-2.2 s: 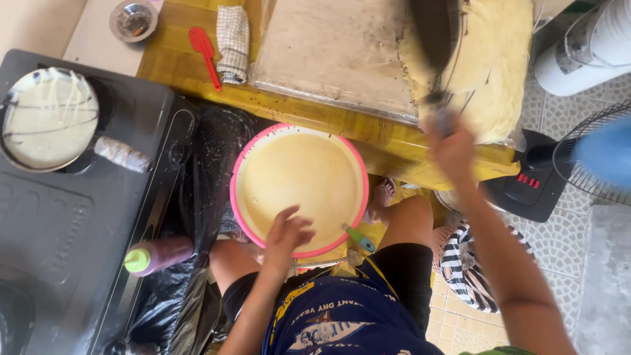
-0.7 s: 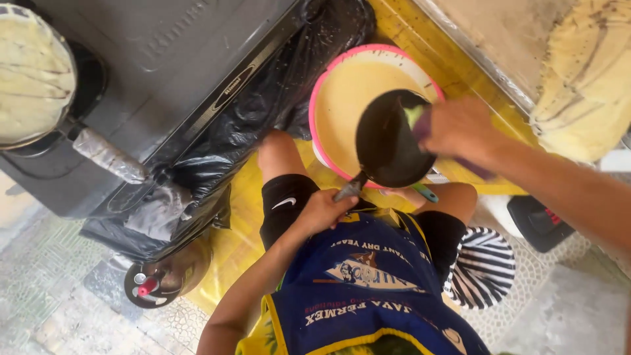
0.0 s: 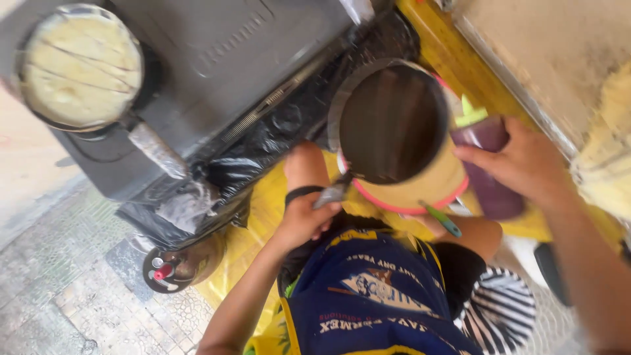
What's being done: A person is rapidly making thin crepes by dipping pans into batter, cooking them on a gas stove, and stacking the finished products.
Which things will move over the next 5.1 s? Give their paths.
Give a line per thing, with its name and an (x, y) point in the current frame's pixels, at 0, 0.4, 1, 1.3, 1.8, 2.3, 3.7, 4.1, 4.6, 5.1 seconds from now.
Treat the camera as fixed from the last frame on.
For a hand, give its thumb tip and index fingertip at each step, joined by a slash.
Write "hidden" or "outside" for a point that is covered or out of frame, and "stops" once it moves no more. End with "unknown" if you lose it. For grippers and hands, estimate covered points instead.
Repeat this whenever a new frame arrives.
black crepe pan with wrapped handle: (389, 123) (43, 55) (385, 122) (406, 134) (421, 122) (419, 104) (476, 140) (510, 146) (506, 138) (459, 128)
purple squeeze bottle with green cap: (487, 163) (290, 105) (293, 113) stops
ladle with green handle: (439, 218) (439, 218) (432, 206) (481, 181) (510, 180) (552, 137) (565, 154) (598, 154) (596, 153) (479, 204)
left hand: (338, 204)/(331, 214) (198, 223)/(203, 229) (338, 199)/(321, 199) (356, 189)/(332, 190) (376, 158)/(358, 172) (383, 147)/(374, 168) (405, 187)/(388, 192) (426, 214)/(412, 220) (419, 200)/(403, 204) (387, 172)/(361, 171)
right hand: (456, 150)/(489, 136) (272, 127)/(293, 87) (438, 214)/(444, 216) (500, 202)/(500, 201) (539, 220)/(536, 198) (572, 191)/(563, 165) (567, 213)/(582, 188) (623, 227)/(624, 187) (615, 238)/(630, 200) (487, 230)/(477, 212)

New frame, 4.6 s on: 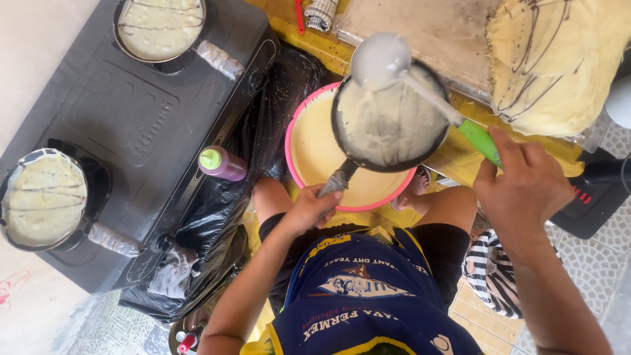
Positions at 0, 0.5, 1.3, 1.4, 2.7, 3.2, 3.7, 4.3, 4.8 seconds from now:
black crepe pan with wrapped handle: (390, 115) (355, 122) (338, 142) (360, 154) (59, 191) (58, 202) stops
black crepe pan with wrapped handle: (44, 199) (44, 199) (44, 199) (44, 199) (287, 120) (562, 67) (564, 22) (203, 102) (128, 196)
ladle with green handle: (439, 104) (408, 177) (404, 199) stops
left hand: (341, 195)/(332, 203) (306, 182)/(282, 190) (325, 200)/(320, 212) (337, 216)/(338, 223) (113, 235)/(111, 232) unknown
right hand: (504, 164)/(493, 128) (426, 197)/(417, 183) (370, 199)/(382, 193) (272, 215)/(278, 209) (371, 188)/(343, 175) (513, 170)/(511, 164) (561, 125)/(592, 91) (315, 183)/(289, 222) (222, 192)/(228, 149)

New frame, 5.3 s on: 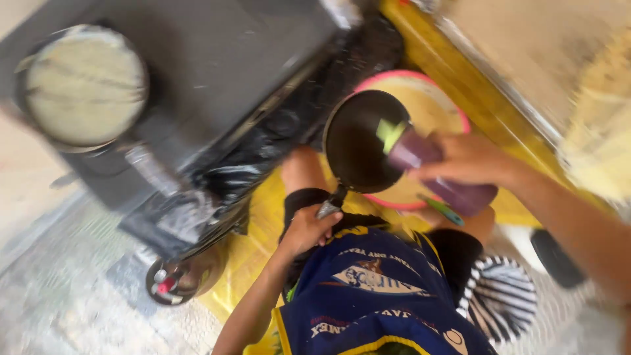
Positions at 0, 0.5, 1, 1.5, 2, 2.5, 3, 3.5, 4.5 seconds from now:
black crepe pan with wrapped handle: (368, 141) (443, 168) (354, 98) (180, 89) (377, 129) (393, 119) (412, 110) (407, 105) (454, 144)
purple squeeze bottle with green cap: (439, 168) (504, 198) (470, 121) (281, 115) stops
ladle with green handle: (441, 209) (441, 209) (441, 209) (441, 209) (435, 189) (493, 174) (480, 147) (516, 120) (498, 157)
left hand: (338, 215)/(332, 222) (394, 222)/(384, 227) (332, 201)/(328, 208) (251, 228)/(251, 222) (347, 202)/(331, 214) (351, 171)/(326, 175) (375, 150)/(362, 166) (368, 172)/(369, 186) (403, 181)/(388, 188)
right hand: (403, 182)/(423, 153) (474, 207)/(506, 199) (443, 136)/(461, 102) (278, 148)/(298, 100) (432, 201)/(440, 208) (535, 206)/(529, 203) (518, 192)/(518, 173) (543, 175)/(549, 152) (527, 203)/(529, 183)

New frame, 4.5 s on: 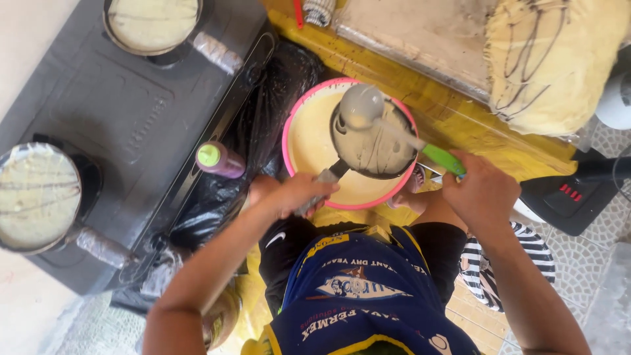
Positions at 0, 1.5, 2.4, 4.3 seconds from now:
black crepe pan with wrapped handle: (373, 138) (356, 96) (345, 126) (156, 11)
black crepe pan with wrapped handle: (152, 21) (152, 21) (152, 21) (594, 40)
ladle with green handle: (409, 139) (447, 120) (389, 195) (399, 198)
left hand: (337, 187)/(328, 197) (332, 166)/(321, 177) (317, 190)/(302, 189) (305, 171)/(331, 194)
right hand: (454, 172)/(454, 152) (483, 168)/(490, 153) (400, 206)/(394, 196) (542, 153)/(558, 148)

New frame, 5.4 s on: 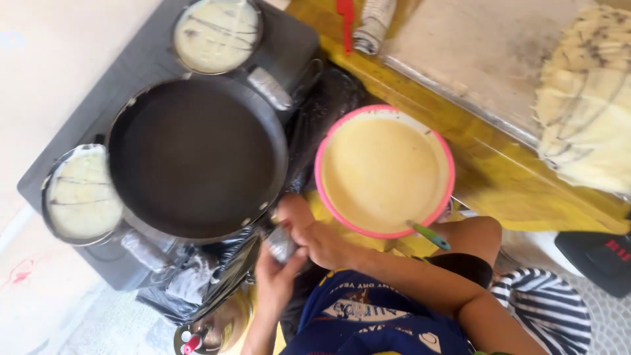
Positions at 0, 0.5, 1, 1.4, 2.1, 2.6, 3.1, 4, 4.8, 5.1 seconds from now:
black crepe pan with wrapped handle: (197, 158) (384, 42) outside outside outside (33, 227) (325, 179) (317, 152) (327, 163) (357, 167)
purple squeeze bottle with green cap: (252, 181) (252, 181) (252, 181) (252, 181) (252, 181) (261, 177) (388, 204) (412, 144) (255, 178) (255, 178)
ladle with green handle: (427, 234) (427, 234) (427, 234) (427, 234) (427, 234) (427, 234) (427, 234) (427, 234) (430, 214) (431, 207)
thin crepe with chocolate lines: (592, 113) (592, 113) (580, 113) (574, 119) (593, 112) stops
left hand: (301, 253)/(292, 243) (384, 185)/(370, 172) (591, 72)/(589, 56) (590, 75)/(600, 61) (526, 111)/(511, 97) (218, 281)/(200, 297) (322, 254)/(316, 263) (318, 243)/(313, 251) (324, 250)/(308, 258) (337, 230)/(327, 240)
right hand: (302, 230)/(306, 245) (612, 98)/(616, 94) (598, 85)/(602, 86) (629, 81)/(628, 78) (494, 168)/(491, 165) (255, 208)/(268, 156) (369, 228)/(374, 186) (387, 160)/(413, 122) (408, 223)/(420, 206) (445, 214)/(453, 214)

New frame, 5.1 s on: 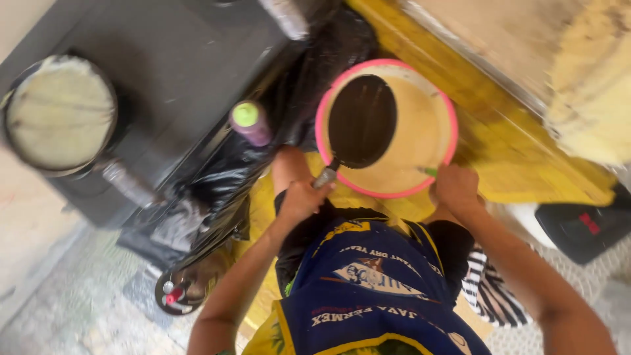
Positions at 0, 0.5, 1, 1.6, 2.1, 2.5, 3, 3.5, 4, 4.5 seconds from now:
black crepe pan with wrapped handle: (362, 121) (380, 108) (368, 95) (394, 67) (411, 131) (428, 121) (458, 93) (399, 92) (421, 114) (374, 108)
ladle with green handle: (429, 172) (474, 148) (454, 115) (460, 125) (451, 136) (501, 121) (476, 129) (451, 172) (426, 190) (423, 196)
left hand: (333, 186)/(322, 196) (341, 154)/(317, 165) (342, 138)/(335, 157) (369, 154)/(368, 168) (379, 160)/(364, 174) (380, 192)/(374, 196) (404, 175)/(396, 183) (343, 151)/(324, 151) (347, 162)/(332, 160) (343, 170)/(328, 174)
right hand: (440, 181)/(447, 182) (520, 179)/(522, 178) (496, 161)/(496, 141) (513, 174)/(514, 156) (480, 178)/(487, 165) (530, 181)/(538, 156) (526, 190)/(527, 165) (474, 202)/(480, 193) (440, 205)/(435, 194) (337, 184)/(341, 178)

